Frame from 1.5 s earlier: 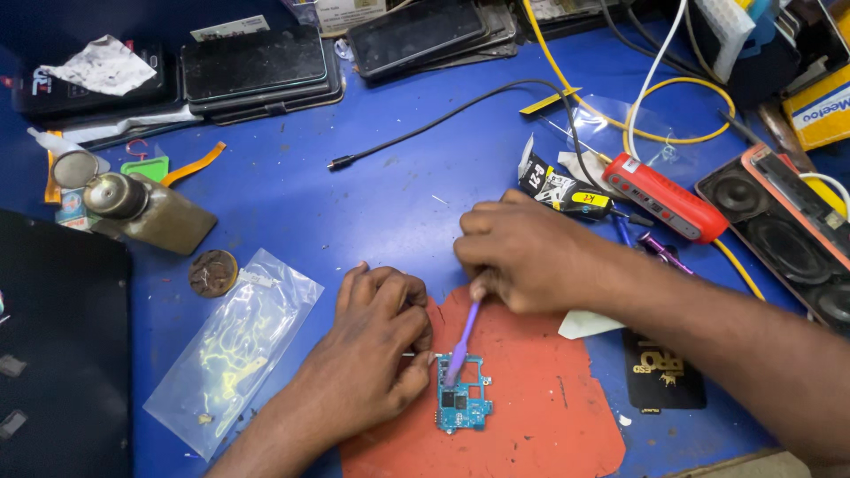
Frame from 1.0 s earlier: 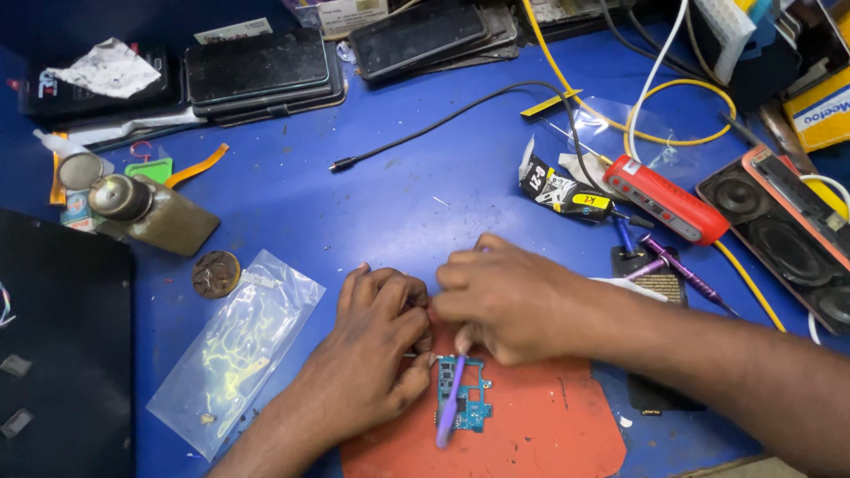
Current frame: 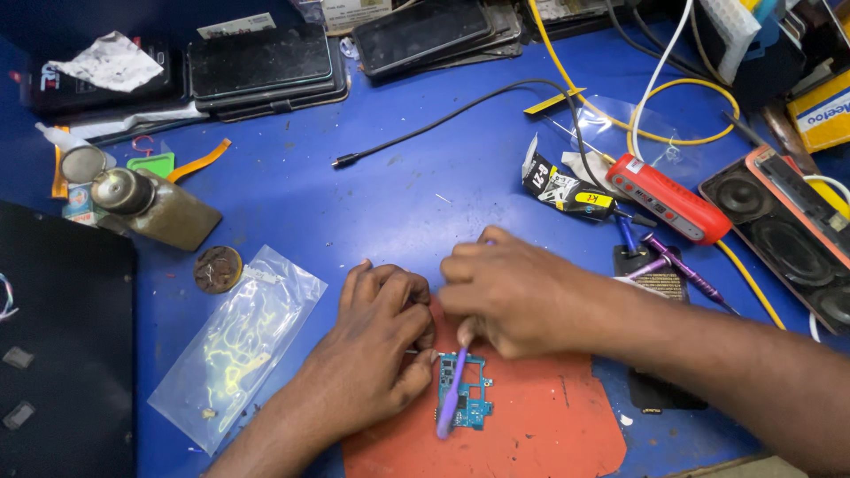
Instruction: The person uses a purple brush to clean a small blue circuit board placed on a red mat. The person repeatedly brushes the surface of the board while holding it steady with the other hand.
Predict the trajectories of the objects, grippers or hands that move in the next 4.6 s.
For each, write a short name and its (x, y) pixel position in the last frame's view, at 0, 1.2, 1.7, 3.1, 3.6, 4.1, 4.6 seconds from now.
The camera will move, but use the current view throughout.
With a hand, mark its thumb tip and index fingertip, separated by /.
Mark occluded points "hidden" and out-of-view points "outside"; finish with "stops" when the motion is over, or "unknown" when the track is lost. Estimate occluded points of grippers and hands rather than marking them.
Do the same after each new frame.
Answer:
purple brush: (454, 389) (463, 343) (454, 385) (458, 371) (459, 357) (457, 379) (460, 346)
right hand: (468, 329)/(478, 305) (470, 306)/(484, 291) (472, 328)/(483, 304) (472, 321)/(481, 302) (466, 314)/(481, 296) (472, 326)/(481, 307) (466, 310)/(480, 292)

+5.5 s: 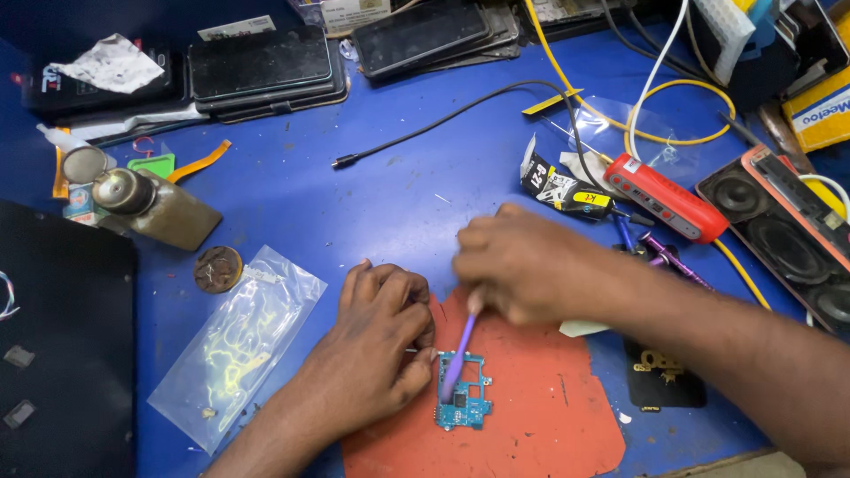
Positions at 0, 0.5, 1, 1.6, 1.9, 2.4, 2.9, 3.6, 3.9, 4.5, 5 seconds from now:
purple brush: (458, 355) (453, 368) (460, 355) (455, 385) (451, 395) (457, 342) (448, 389) (447, 385) (447, 393) (449, 369) (455, 367)
right hand: (467, 317)/(484, 299) (472, 316)/(479, 297) (472, 320)/(484, 303) (471, 330)/(482, 311) (464, 336)/(472, 312) (464, 310)/(478, 295) (470, 329)/(481, 310) (471, 323)/(481, 301) (465, 335)/(476, 313) (468, 320)/(473, 304) (474, 321)/(483, 305)

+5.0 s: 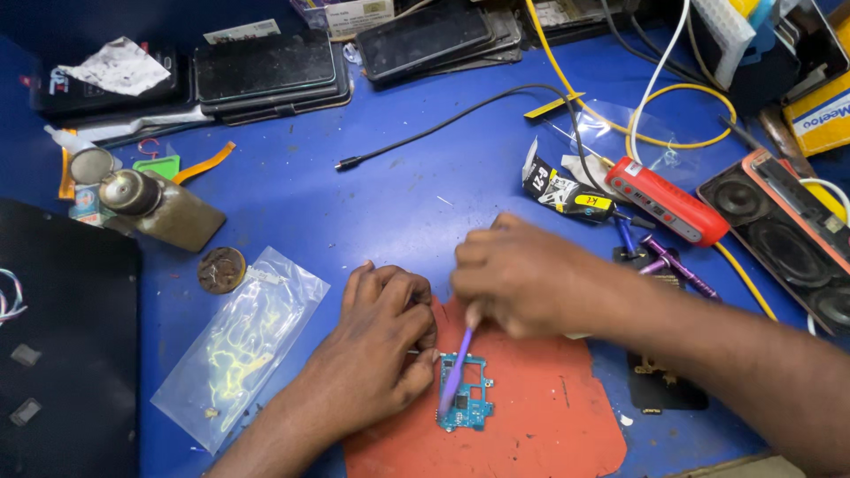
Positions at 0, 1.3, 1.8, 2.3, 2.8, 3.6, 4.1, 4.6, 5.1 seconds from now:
purple brush: (457, 369) (452, 389) (460, 346) (451, 399) (459, 347) (452, 396) (459, 352) (445, 389) (453, 357)
right hand: (475, 323)/(485, 307) (471, 334)/(482, 312) (468, 315)/(482, 297) (469, 338)/(474, 320) (468, 315)/(482, 297) (464, 339)/(472, 317) (467, 318)/(481, 300) (466, 330)/(472, 312) (469, 321)/(479, 304)

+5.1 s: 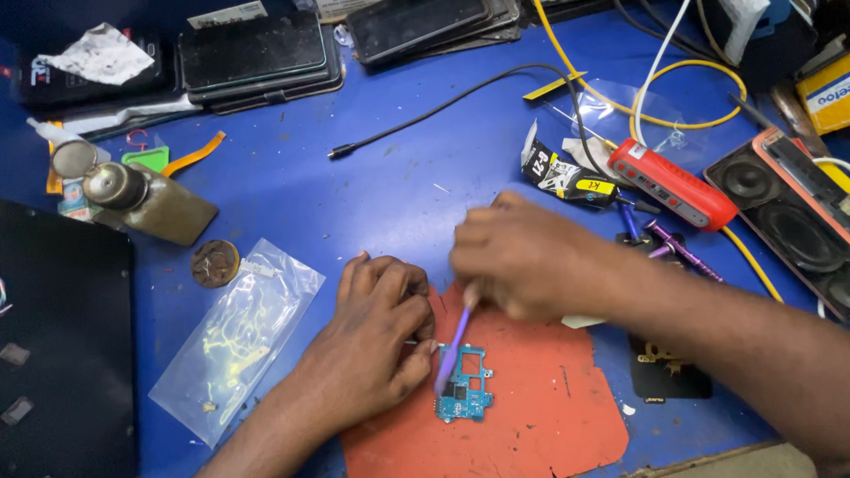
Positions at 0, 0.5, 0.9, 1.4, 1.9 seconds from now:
purple brush: (454, 347) (446, 380) (449, 392) (456, 331) (445, 380)
right hand: (470, 310)/(480, 293) (471, 324)/(478, 306) (468, 326)/(468, 309) (464, 299)/(478, 280) (464, 327)/(480, 307)

